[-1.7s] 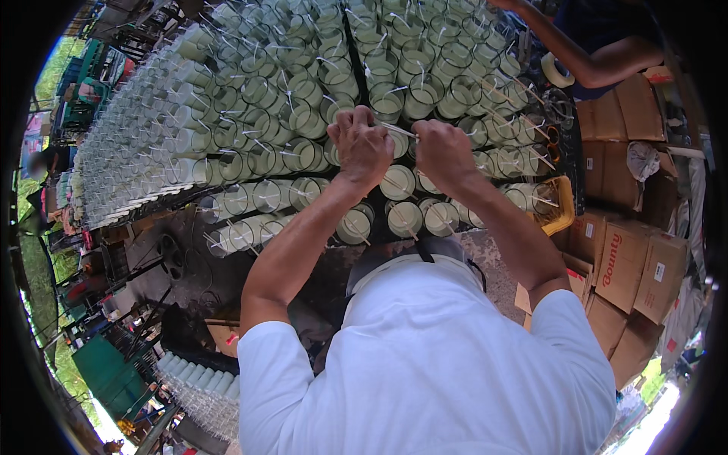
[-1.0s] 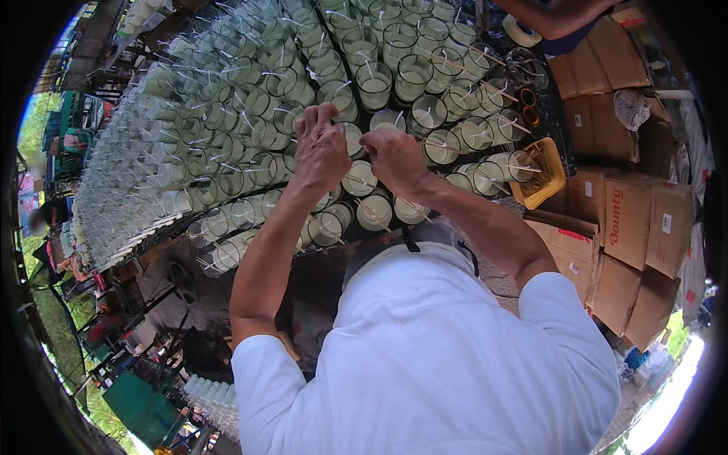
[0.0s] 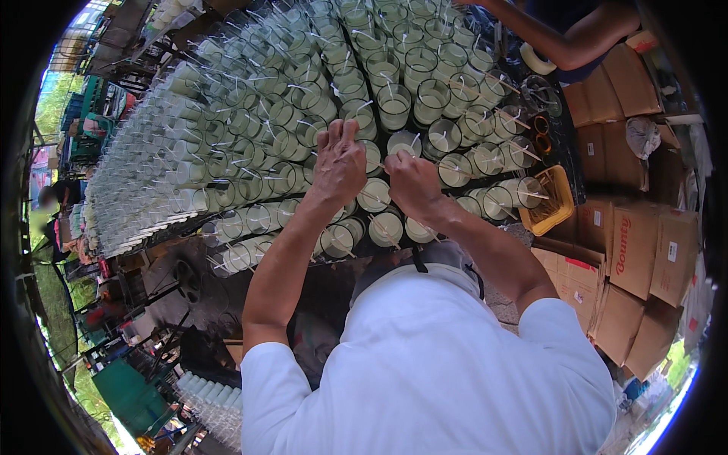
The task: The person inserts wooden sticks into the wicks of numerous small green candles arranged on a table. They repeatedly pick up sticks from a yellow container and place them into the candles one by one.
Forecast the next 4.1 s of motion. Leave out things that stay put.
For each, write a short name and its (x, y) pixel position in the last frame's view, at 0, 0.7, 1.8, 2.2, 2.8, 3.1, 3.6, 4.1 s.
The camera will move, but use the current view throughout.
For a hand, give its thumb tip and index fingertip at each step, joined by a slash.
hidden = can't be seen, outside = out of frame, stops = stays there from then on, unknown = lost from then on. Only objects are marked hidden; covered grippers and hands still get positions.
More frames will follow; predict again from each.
wooden wick stick: (373, 160) (374, 157) (360, 154) (356, 149) (359, 151) (358, 146) (361, 156) (361, 156)
left hand: (356, 156)/(356, 149) (358, 156)/(359, 150) (348, 149)/(343, 147) (353, 147)/(345, 145) (351, 147)/(345, 142) (353, 149)/(344, 140) (309, 150)/(295, 142) (309, 159)/(295, 153)
right hand: (394, 173)/(392, 169) (390, 164)/(389, 160) (375, 159)/(375, 158) (373, 152)/(366, 149) (376, 161)/(367, 150) (372, 159)/(370, 151) (394, 156)/(389, 127) (559, 192)/(560, 190)

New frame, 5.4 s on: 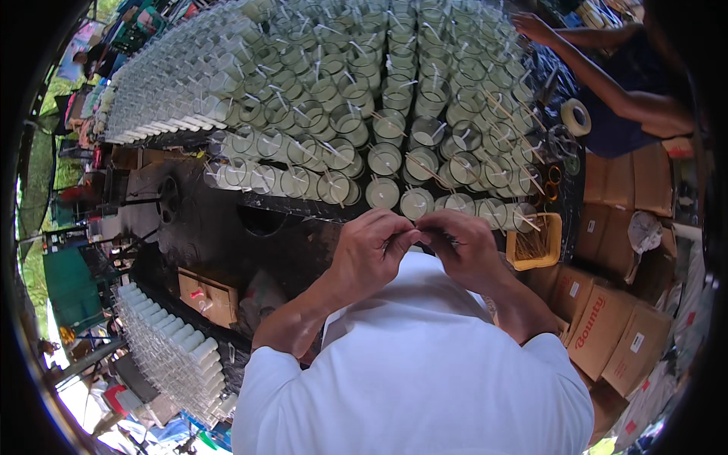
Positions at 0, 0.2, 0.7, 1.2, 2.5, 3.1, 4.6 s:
wooden wick stick: (416, 232) (356, 221) (317, 188) (340, 150) (354, 119) (348, 115) (349, 113)
left hand: (413, 231)/(406, 227) (354, 222)/(355, 217) (308, 190)/(315, 188) (329, 151)/(336, 149) (333, 126)/(332, 126) (336, 115)/(338, 116) (345, 108)/(342, 99)
right hand: (426, 234)/(424, 227) (381, 224)/(367, 215) (321, 188)/(323, 191) (342, 149)/(344, 147) (371, 127)/(375, 119) (353, 126)/(360, 122) (356, 120)/(354, 116)

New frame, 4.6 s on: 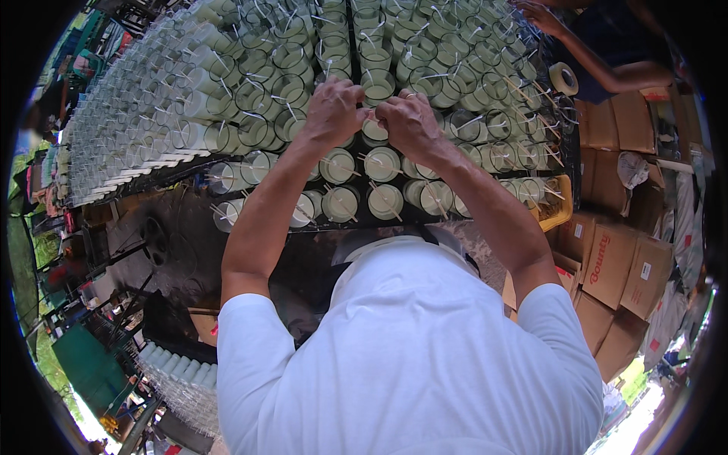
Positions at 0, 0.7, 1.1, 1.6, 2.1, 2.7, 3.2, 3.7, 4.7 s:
wooden wick stick: hidden hidden hidden hidden (387, 144) (360, 133) (353, 129) (341, 127) (336, 121)
left hand: (366, 110)/(359, 100) (356, 112)/(346, 100) (338, 112)/(322, 106) (344, 132)/(329, 122) (361, 142)/(356, 139) (315, 120)/(323, 116) (313, 119)/(318, 117) (322, 120)/(325, 116) (308, 120)/(322, 115)
right hand: (383, 123)/(378, 118) (402, 129)/(399, 108) (569, 200)/(567, 197) (560, 196)/(562, 194) (421, 150)/(433, 143) (374, 140)/(378, 133) (381, 148)/(382, 147) (358, 133)/(355, 132) (353, 124)/(354, 121)

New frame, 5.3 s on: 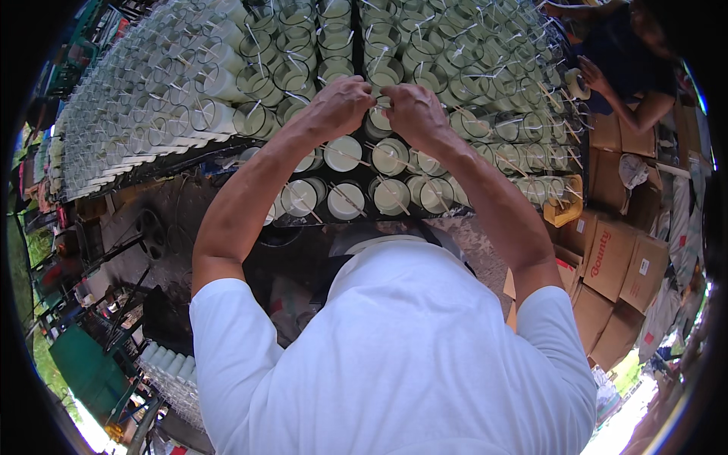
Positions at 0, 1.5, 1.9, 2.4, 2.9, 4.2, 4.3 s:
left hand: (356, 106)/(370, 104) (361, 109)/(374, 109) (360, 112)/(370, 109) (364, 110)/(370, 109) (363, 107)/(367, 108) (460, 215)/(467, 207) (459, 217)/(467, 209)
right hand: (388, 104)/(386, 99) (398, 113)/(394, 110) (398, 112)/(393, 108) (398, 117)/(398, 108) (399, 112)/(391, 109) (550, 180)/(551, 179) (552, 182)/(550, 180)

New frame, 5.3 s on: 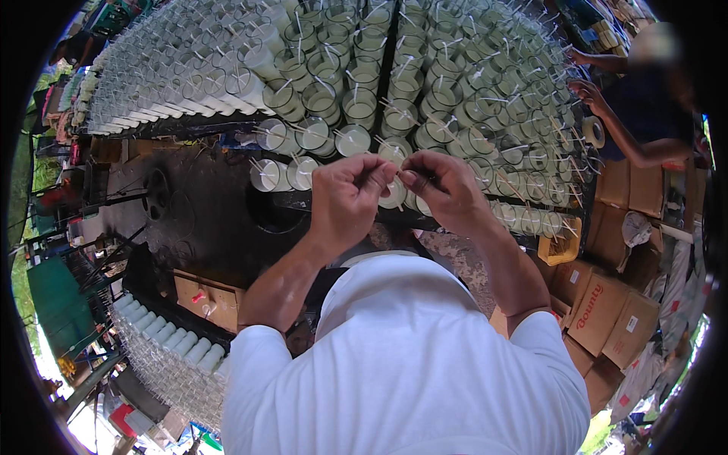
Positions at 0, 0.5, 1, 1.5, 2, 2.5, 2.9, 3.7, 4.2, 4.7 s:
wooden wick stick: (398, 172) (392, 106) (361, 108) (359, 104) (362, 104) (362, 102) (369, 106) (366, 104) (366, 103) (357, 101)
left hand: (392, 166)/(393, 169) (359, 92)/(359, 87) (347, 98)/(358, 90) (349, 95)/(357, 84) (354, 94)/(363, 82) (353, 94)/(355, 79) (352, 93)/(359, 79) (359, 95)/(361, 81) (359, 94)/(364, 80) (328, 89)/(330, 72)
right hand: (404, 175)/(406, 177) (399, 110)/(403, 114) (371, 115)/(377, 117) (368, 109)/(368, 109) (373, 114)/(371, 114) (377, 114)/(377, 110) (383, 115)/(384, 115) (377, 122)/(366, 108) (374, 122)/(368, 109) (496, 132)/(495, 115)

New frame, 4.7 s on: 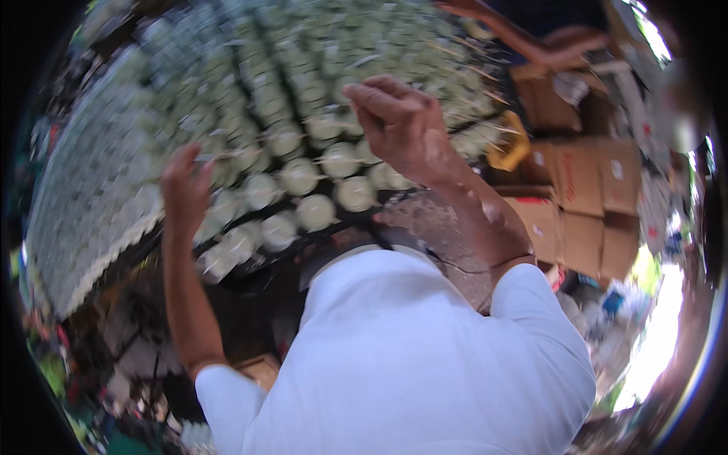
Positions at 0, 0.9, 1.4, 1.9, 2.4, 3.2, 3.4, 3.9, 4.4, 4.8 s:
wooden wick stick: hidden hidden (504, 127) (311, 164) (232, 216) (217, 165) (210, 178) (207, 170) (214, 167) (213, 164)
left hand: (207, 162)/(198, 146) (345, 199)/(332, 189) (490, 173)/(499, 143) (313, 192)/(292, 169) (220, 218)/(221, 214) (197, 191)/(197, 189) (191, 186)/(191, 183) (198, 171)/(198, 169) (203, 170)/(204, 167) (206, 166)/(205, 166)
right hand: (372, 103)/(360, 88) (498, 139)/(498, 134) (529, 127)/(528, 124) (320, 185)/(311, 181) (237, 215)/(247, 214) (225, 167)/(234, 159) (222, 176)/(231, 172) (213, 173)/(219, 168) (227, 177)/(225, 172) (230, 175)/(228, 171)

